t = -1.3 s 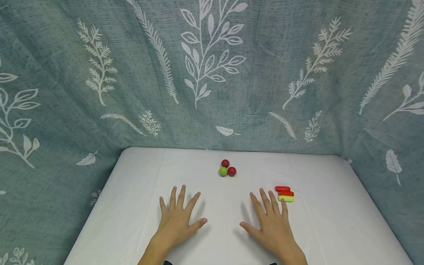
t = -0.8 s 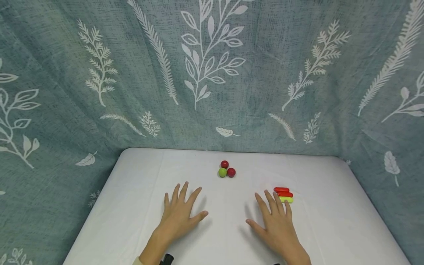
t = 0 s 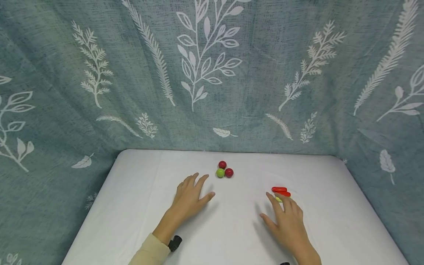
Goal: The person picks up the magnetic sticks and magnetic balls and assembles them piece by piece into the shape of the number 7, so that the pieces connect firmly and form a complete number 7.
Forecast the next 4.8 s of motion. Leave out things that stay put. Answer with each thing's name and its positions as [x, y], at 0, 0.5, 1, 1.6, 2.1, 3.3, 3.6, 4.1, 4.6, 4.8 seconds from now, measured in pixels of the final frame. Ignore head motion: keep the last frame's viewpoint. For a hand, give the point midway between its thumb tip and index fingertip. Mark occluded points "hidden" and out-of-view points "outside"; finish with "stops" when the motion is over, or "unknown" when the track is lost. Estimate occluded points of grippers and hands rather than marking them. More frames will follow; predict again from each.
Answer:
green magnetic ball: [220, 173] [220, 173] [220, 173] [220, 172] [220, 173] [220, 173] [218, 175] [211, 186] [206, 198] [205, 202]
yellow-green magnetic stick: [280, 199] [280, 199] [280, 199] [282, 199] [282, 199] [282, 201] [278, 201] [261, 200] [245, 201] [240, 202]
left hand: [216, 182] [219, 174] [222, 170] [225, 169] [225, 170] [225, 171] [223, 173] [217, 183] [212, 195] [211, 198]
right hand: [268, 202] [277, 201] [286, 197] [288, 195] [287, 198] [287, 200] [282, 199] [266, 198] [250, 200] [245, 201]

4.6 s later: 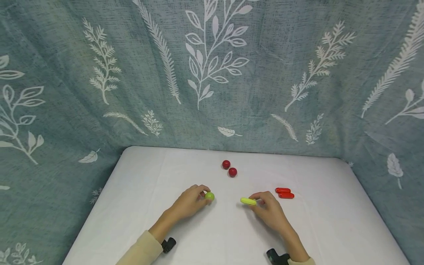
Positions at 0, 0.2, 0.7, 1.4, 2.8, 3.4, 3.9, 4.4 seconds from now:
yellow-green magnetic stick: [248, 201] [244, 202] [234, 203] [225, 205] [220, 205] stops
right hand: [254, 200] [249, 201] [240, 202] [230, 203] [226, 203] [227, 203] [234, 192] [239, 171]

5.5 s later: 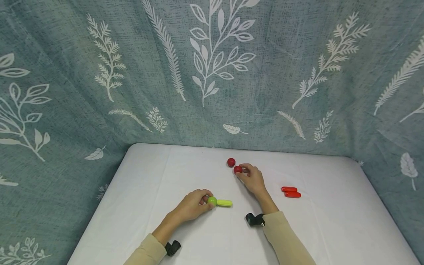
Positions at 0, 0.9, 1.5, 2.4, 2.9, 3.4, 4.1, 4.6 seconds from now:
red magnetic ball: [238, 170] [240, 174] [244, 185] [242, 203] [238, 204] stops
right hand: [242, 168] [244, 171] [247, 184] [246, 200] [243, 201] [242, 201] [243, 201] [255, 199]

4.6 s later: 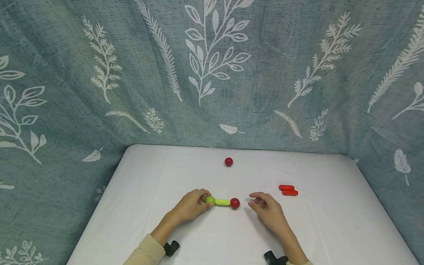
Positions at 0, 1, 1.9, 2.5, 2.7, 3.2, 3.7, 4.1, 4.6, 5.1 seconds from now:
red magnetic stick: [290, 192] [290, 192] [290, 194] [289, 195] [288, 196] [279, 198] [270, 201] [264, 203] [256, 207] [251, 210]
right hand: [253, 197] [289, 190] [292, 192] [292, 194] [291, 194] [281, 195] [272, 198] [266, 200] [259, 205] [254, 208]

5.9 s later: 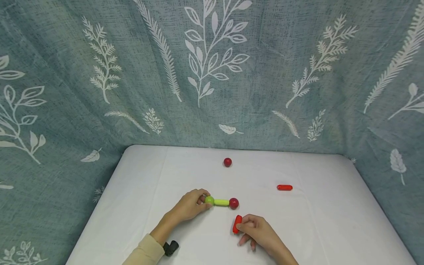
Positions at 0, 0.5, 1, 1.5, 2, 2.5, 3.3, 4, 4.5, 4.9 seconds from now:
red magnetic stick: [237, 225] [229, 233] [226, 234] [225, 236] [221, 240] stops
right hand: [241, 223] [233, 230] [229, 224] [229, 227] [225, 230] [232, 225] [264, 200] [285, 183] stops

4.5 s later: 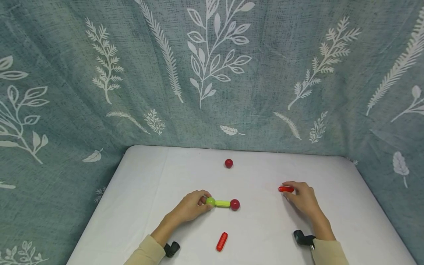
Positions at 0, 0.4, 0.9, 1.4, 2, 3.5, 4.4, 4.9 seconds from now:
red magnetic stick: [286, 189] [286, 190] [286, 190] [282, 194] [272, 200] [241, 216] [233, 218] [233, 217]
right hand: [286, 186] [286, 187] [286, 188] [282, 192] [272, 198] [245, 211] [236, 215] [236, 215]

